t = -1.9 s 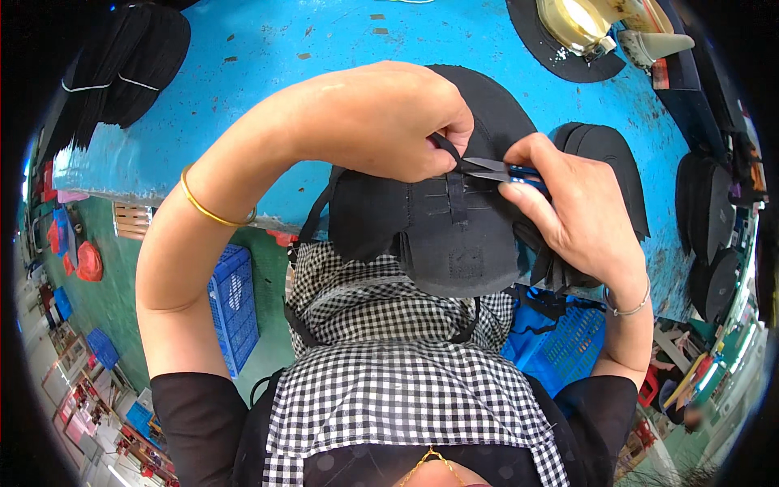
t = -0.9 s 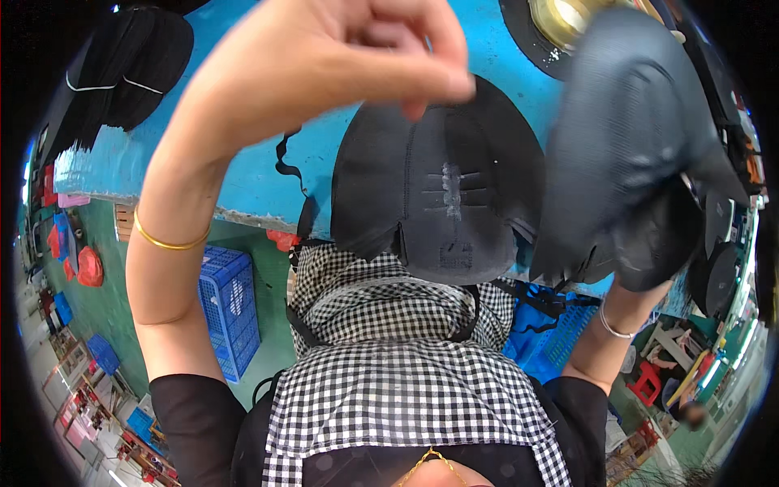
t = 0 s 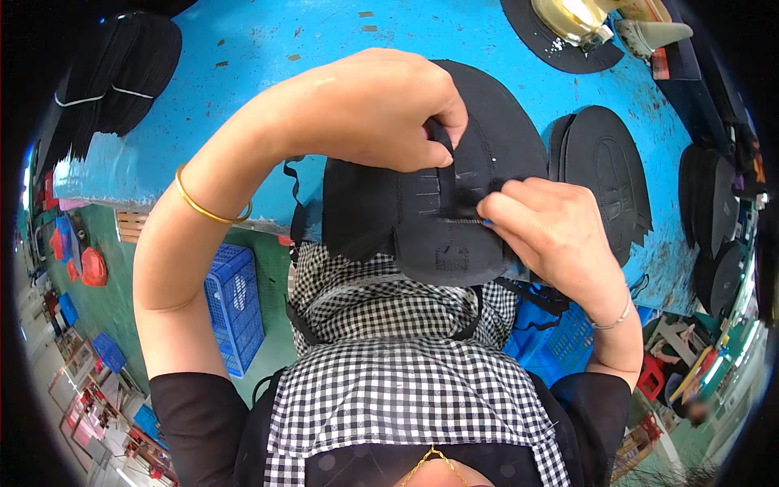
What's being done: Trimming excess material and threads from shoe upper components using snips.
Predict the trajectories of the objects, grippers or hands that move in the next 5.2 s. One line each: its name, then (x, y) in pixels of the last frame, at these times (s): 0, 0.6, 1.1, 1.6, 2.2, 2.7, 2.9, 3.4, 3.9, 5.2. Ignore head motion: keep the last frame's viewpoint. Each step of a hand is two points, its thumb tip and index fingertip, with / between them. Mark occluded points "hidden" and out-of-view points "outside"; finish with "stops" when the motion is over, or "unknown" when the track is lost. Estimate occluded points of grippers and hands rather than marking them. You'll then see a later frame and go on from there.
blue-handled thread snips: (480, 220) (493, 167) (411, 224) (496, 228) (588, 236) (494, 190) (499, 178) (502, 170) (489, 142) (497, 206)
long black ribbon: (442, 140) (449, 135) (461, 13) (294, 192) (452, 178) (452, 136) (450, 134) (450, 97) outside (454, 137)
black shoe upper: (441, 180) (441, 180) (441, 180) (647, 177) (609, 162) (609, 162) (609, 162) (609, 162) (609, 162) hidden
black shoe upper: hidden hidden hidden (437, 178) (437, 178) (437, 178) (437, 178) (437, 178) (445, 145) (608, 157)
left hand: (433, 157)/(434, 135) (438, 145)/(443, 135) (422, 6)/(433, 10) (468, 126)/(454, 114) (445, 185)/(448, 172) (438, 141)/(439, 132) (432, 139)/(432, 128) (441, 122)/(438, 115) outside (445, 148)/(446, 130)
right hand: (498, 223)/(503, 215) (491, 183)/(516, 160) (451, 220)/(444, 180) (659, 225)/(670, 197) (571, 231)/(578, 216) (501, 193)/(508, 187) (493, 185)/(509, 169) (499, 183)/(506, 157) (474, 156)/(471, 120) (506, 212)/(513, 200)

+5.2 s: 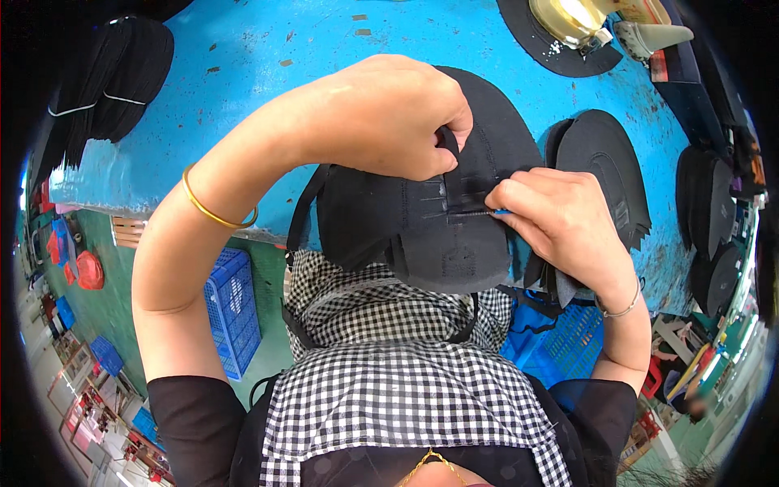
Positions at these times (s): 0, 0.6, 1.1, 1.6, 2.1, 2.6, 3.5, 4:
blue-handled thread snips: (492, 212) (500, 167) (415, 205) (565, 209) (668, 223) (496, 219) (449, 222) (664, 216)
long black ribbon: (448, 142) (446, 107) (268, 170) (285, 188) (446, 174) (441, 141) (448, 90) (466, 103)
black shoe upper: (438, 189) (438, 189) (438, 189) (643, 174) (603, 172) stops
black shoe upper: hidden hidden hidden (436, 192) (436, 192) (436, 192) (436, 192) (449, 206)
left hand: (439, 154)/(439, 135) (441, 130)/(441, 123) outside (442, 107)/(435, 99) (448, 196)/(445, 181) (435, 155)/(435, 135) (434, 91)/(426, 90) (446, 76)/(434, 78)
right hand: (501, 217)/(508, 206) (492, 187)/(508, 164) (437, 218)/(440, 178) (676, 239)/(671, 192) (652, 228)/(651, 207) (503, 225)/(510, 212) (483, 224)/(471, 190) (661, 189)/(639, 181)

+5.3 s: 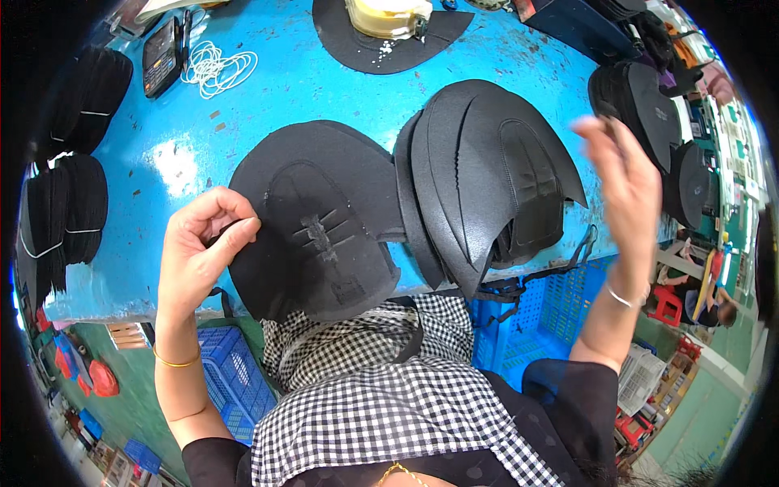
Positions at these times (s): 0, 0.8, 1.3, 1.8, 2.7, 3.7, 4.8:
blue-handled thread snips: (612, 134) (416, 215) (409, 152) (388, 162) (370, 236) (311, 278) (408, 226)
long black ribbon: (219, 234) (305, 214) (241, 159) (326, 227) (303, 202) (225, 109) (319, 226)
black shoe upper: (319, 219) (322, 217) (332, 217) (488, 126) stops
left hand: (253, 226)/(247, 228) (294, 213)/(287, 214) (212, 177)/(208, 168) (326, 239)/(321, 230) (307, 215)/(297, 196) (199, 130)/(220, 120) (322, 240)/(316, 230)
right hand: (584, 142)/(573, 138) (428, 211)/(410, 196) (409, 159)/(382, 128) (385, 163)/(342, 137) (379, 232)/(374, 218) (339, 265)/(325, 245) (406, 233)/(401, 221)

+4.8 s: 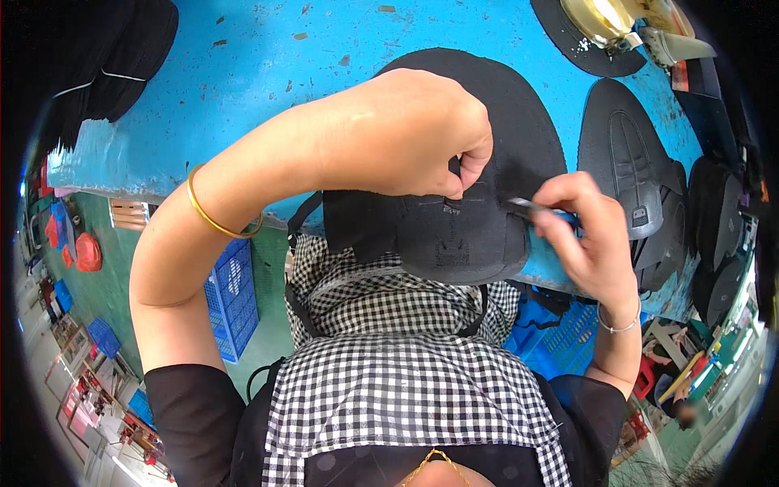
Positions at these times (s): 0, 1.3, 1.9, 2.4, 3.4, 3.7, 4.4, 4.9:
blue-handled thread snips: (543, 212) (503, 165) (528, 162) (499, 240) (476, 168) (513, 172) (576, 181) (570, 199)
long black ribbon: (455, 168) (451, 107) (435, 210) (430, 172) outside (325, 4) (445, 156) (468, 167)
black shoe upper: (448, 198) (448, 198) (448, 198) (448, 198) (448, 160) (643, 197) (636, 174) (636, 174)
left hand: (451, 183)/(450, 170) (454, 134)/(455, 113) (435, 196)/(447, 193) (429, 175)/(455, 168) outside outside/(301, 43) (450, 190)/(453, 175) (464, 184)/(463, 170)
right hand: (536, 217)/(541, 204) (498, 179)/(516, 157) (517, 169)/(526, 152) (503, 245)/(512, 231) (467, 178)/(478, 167) (681, 237)/(673, 211) (560, 185)/(557, 173) (548, 200)/(554, 189)

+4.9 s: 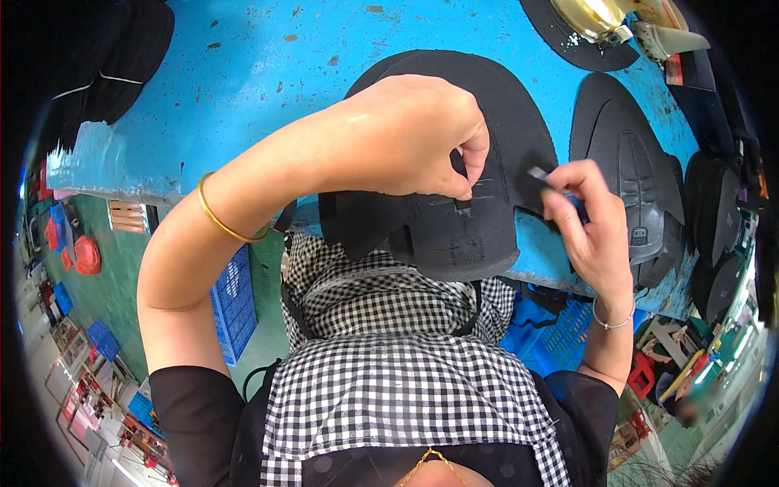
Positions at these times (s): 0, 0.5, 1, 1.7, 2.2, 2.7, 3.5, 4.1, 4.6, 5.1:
blue-handled thread snips: (562, 195) (504, 197) (501, 165) (518, 176) (426, 220) (451, 219) (494, 218) (492, 164) (423, 216) (475, 212)
long black ribbon: (459, 164) (454, 143) (456, 135) (461, 103) outside (419, 107) (447, 135) (451, 129) (488, 33) (442, 123)
black shoe upper: (450, 198) (450, 198) (450, 198) (450, 198) (450, 198) (637, 166) (624, 167) (624, 167) (624, 167) hidden
black shoe upper: hidden hidden hidden hidden hidden (447, 176) (447, 176) (447, 176) (447, 176) (635, 187)
left hand: (455, 181)/(454, 167) (448, 155)/(451, 130) (446, 141)/(453, 128) (456, 122)/(457, 111) outside (446, 151)/(435, 135) (444, 150)/(440, 128) (444, 140)/(449, 126) (449, 24)/(459, 31) (459, 161)/(450, 147)
right hand: (541, 196)/(546, 185) (508, 201)/(519, 190) (490, 181)/(513, 155) (508, 186)/(513, 164) (435, 229)/(449, 175) (644, 217)/(667, 194) (506, 214)/(514, 205) (487, 177)/(508, 152) (451, 223)/(450, 194) (683, 237)/(681, 212)

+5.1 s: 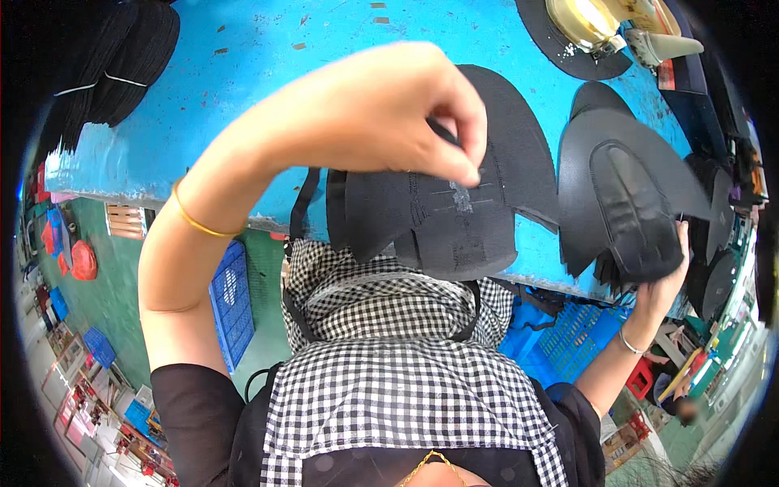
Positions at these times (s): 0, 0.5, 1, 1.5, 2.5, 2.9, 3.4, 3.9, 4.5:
blue-handled thread snips: (474, 216) (523, 213) (493, 193) (487, 161) (640, 204) (675, 220) (500, 210) (485, 183) (503, 184)
long black ribbon: (443, 131) (457, 174) (451, 147) (451, 136) (293, 176) (462, 175) (458, 172) (447, 135) (439, 97)
black shoe upper: (628, 189) (615, 173) (615, 173) (615, 173) hidden hidden hidden hidden hidden
black shoe upper: (453, 185) (453, 185) (453, 185) (453, 185) (561, 125) (606, 172) stops
left hand: (460, 167)/(451, 154) (454, 183)/(451, 164) (445, 152)/(440, 135) (437, 143)/(441, 128) (435, 87)/(434, 75) (454, 190)/(453, 179) (451, 187)/(449, 175) (441, 147)/(441, 129) (443, 125)/(441, 113)
right hand: (676, 235)/(674, 210) (526, 214)/(533, 203) (500, 200)/(509, 188) (487, 174)/(504, 154) (581, 183)/(581, 143) (666, 224)/(662, 201) (503, 217)/(509, 206) (498, 196)/(500, 180) (492, 195)/(503, 173)

